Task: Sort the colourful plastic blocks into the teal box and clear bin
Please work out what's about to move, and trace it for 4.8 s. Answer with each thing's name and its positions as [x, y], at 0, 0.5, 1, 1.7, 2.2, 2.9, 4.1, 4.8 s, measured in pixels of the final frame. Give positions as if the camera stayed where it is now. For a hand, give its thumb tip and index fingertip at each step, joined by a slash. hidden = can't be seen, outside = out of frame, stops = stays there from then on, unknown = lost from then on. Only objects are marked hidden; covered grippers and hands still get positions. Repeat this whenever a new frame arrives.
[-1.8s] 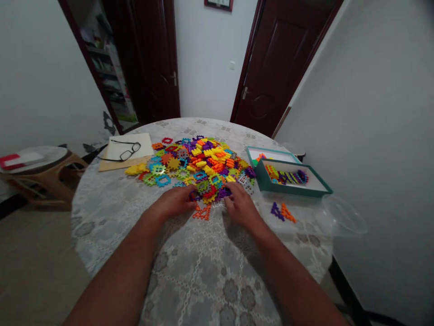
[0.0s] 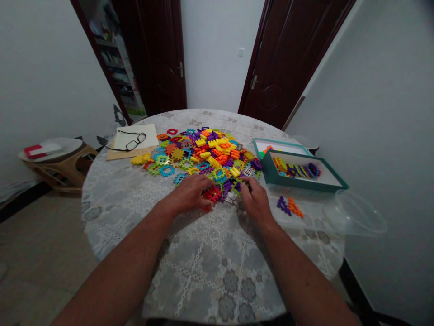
small stack of green and red square blocks: [243, 184] [235, 189] [233, 192] [226, 191] [229, 192] [243, 180] [291, 165] hidden
yellow square lattice block: hidden hidden [208, 217] [208, 217] [208, 217] [208, 217] [208, 217] [200, 222]
left hand: [213, 203]/[218, 187] [208, 185]/[213, 179] [203, 177]/[206, 169] [219, 191]/[222, 186] [203, 192]/[205, 190] [213, 182]/[214, 182] [199, 184]/[201, 178] [199, 191]/[203, 186]
right hand: [242, 185]/[237, 180] [238, 191]/[231, 190] [235, 191]/[230, 190] [228, 193]/[224, 183] [232, 194]/[228, 185] [247, 181]/[244, 171] [295, 164]/[292, 160] [207, 231]/[203, 215]

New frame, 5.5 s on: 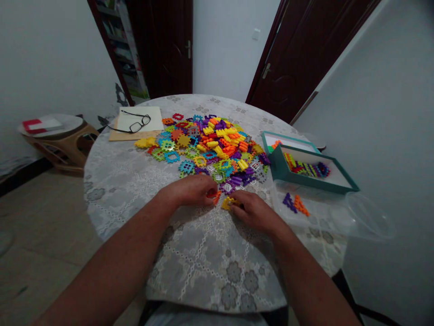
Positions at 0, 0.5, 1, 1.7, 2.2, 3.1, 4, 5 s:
yellow square lattice block: [229, 203] [232, 196] [232, 195] [224, 187] [218, 182] [200, 154] [203, 156] [183, 145]
left hand: [211, 202]/[213, 199] [209, 191]/[211, 192] [218, 195]/[224, 192] [220, 188]/[223, 189] [214, 182]/[216, 185] [199, 159]/[198, 161] [202, 160]/[200, 161] [186, 150]/[186, 149]
right hand: [232, 207]/[230, 208] [228, 200]/[228, 196] [229, 200]/[226, 184] [236, 190]/[234, 182] [236, 193]/[237, 187] [241, 190]/[237, 187] [241, 190]/[237, 190] [322, 184]/[320, 180]

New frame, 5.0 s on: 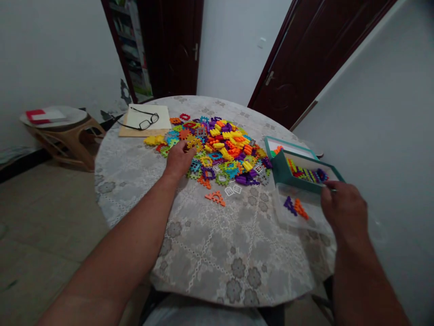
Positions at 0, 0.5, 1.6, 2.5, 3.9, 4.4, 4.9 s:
yellow square lattice block: [192, 144] [189, 143] [191, 143] [204, 146] hidden hidden hidden
orange triangle block: [216, 197] [208, 198] [207, 199] [298, 199] [298, 218] stops
orange triangle block: [204, 182] [204, 182] [208, 196] [298, 194] [302, 205] stops
left hand: [195, 149]/[194, 149] [192, 150]/[191, 150] [194, 150]/[193, 150] [206, 151]/[204, 150] [211, 195]/[219, 184] [212, 193]/[218, 190] [221, 197]/[219, 194]
right hand: [322, 189]/[320, 185] [213, 202]/[213, 198] [214, 206]/[212, 207] [300, 201]/[296, 200] [232, 186]/[226, 185] [231, 184]/[223, 179] [234, 179]/[232, 172]

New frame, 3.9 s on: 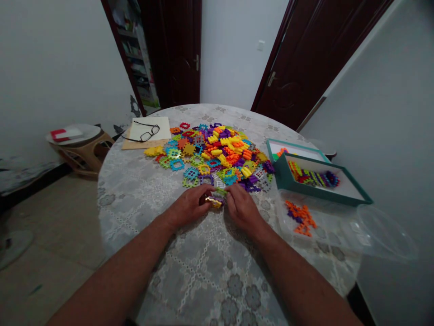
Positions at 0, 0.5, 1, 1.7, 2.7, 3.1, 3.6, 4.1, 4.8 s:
blue square block: hidden hidden hidden [221, 190] [220, 197] [233, 183] [218, 193] hidden hidden
left hand: [208, 204]/[216, 193] [209, 202]/[215, 199] [217, 207]/[216, 203] [213, 205]/[216, 191] [215, 206]/[220, 197] [215, 206]/[217, 201] [212, 202]/[217, 189] stops
right hand: [228, 194]/[223, 194] [228, 192]/[220, 187] [233, 186]/[231, 179] [227, 195]/[225, 195] [225, 202]/[217, 199] [237, 187]/[232, 183] [225, 201]/[215, 194] [237, 186]/[232, 178] [222, 192]/[221, 198]

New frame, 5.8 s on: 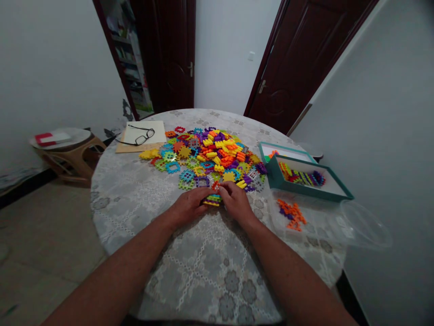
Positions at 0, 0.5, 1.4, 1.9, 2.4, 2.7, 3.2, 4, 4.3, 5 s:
multicoloured stack of square blocks: [213, 199] [214, 195] [238, 176] [310, 175] [316, 179] [318, 179] [312, 184] stops
purple triangle block: hidden hidden hidden hidden hidden hidden hidden [233, 191] [239, 202] [239, 202]
left hand: [208, 206]/[218, 195] [209, 202]/[214, 189] [208, 200]/[213, 184] [208, 200]/[211, 194] [208, 200]/[210, 196] [209, 200]/[211, 196] [208, 198]/[211, 196] [209, 200]/[215, 196] [209, 200]/[215, 194] [214, 206]/[217, 198]
right hand: [221, 188]/[218, 186] [226, 189]/[221, 189] [242, 181]/[244, 174] [312, 178]/[312, 176] [309, 178]/[311, 174] [315, 179]/[318, 175] [265, 184]/[261, 180] [234, 195]/[230, 187] [241, 191]/[236, 182] [238, 193]/[236, 186]

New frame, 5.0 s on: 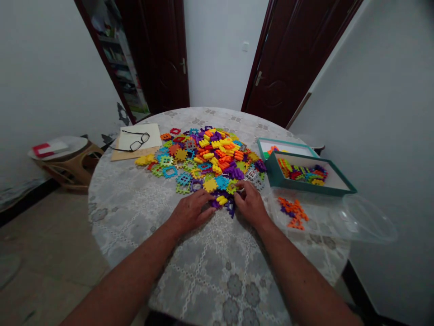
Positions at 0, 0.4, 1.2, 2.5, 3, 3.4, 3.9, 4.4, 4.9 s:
yellow square frame block: hidden hidden [216, 206] [193, 207] [194, 207] [200, 207] [200, 205] [208, 204] [205, 205]
lime green square block: [233, 187] [237, 183] [223, 210] [212, 204] [204, 211] [203, 213] [201, 212] [208, 212] [205, 214]
left hand: [214, 210]/[216, 201] [214, 210]/[216, 199] [215, 207]/[215, 203] [193, 208]/[192, 209] [191, 209]/[190, 205] [189, 217]/[194, 219] [196, 216]/[197, 217] [201, 215]/[204, 215] [196, 218]/[201, 217]
right hand: [238, 194]/[235, 187] [242, 189]/[241, 185] [226, 206]/[216, 200] [220, 203]/[216, 204] [214, 211]/[206, 208] [212, 214]/[204, 210] [220, 204]/[213, 196] [233, 194]/[227, 187] [215, 198]/[210, 189]

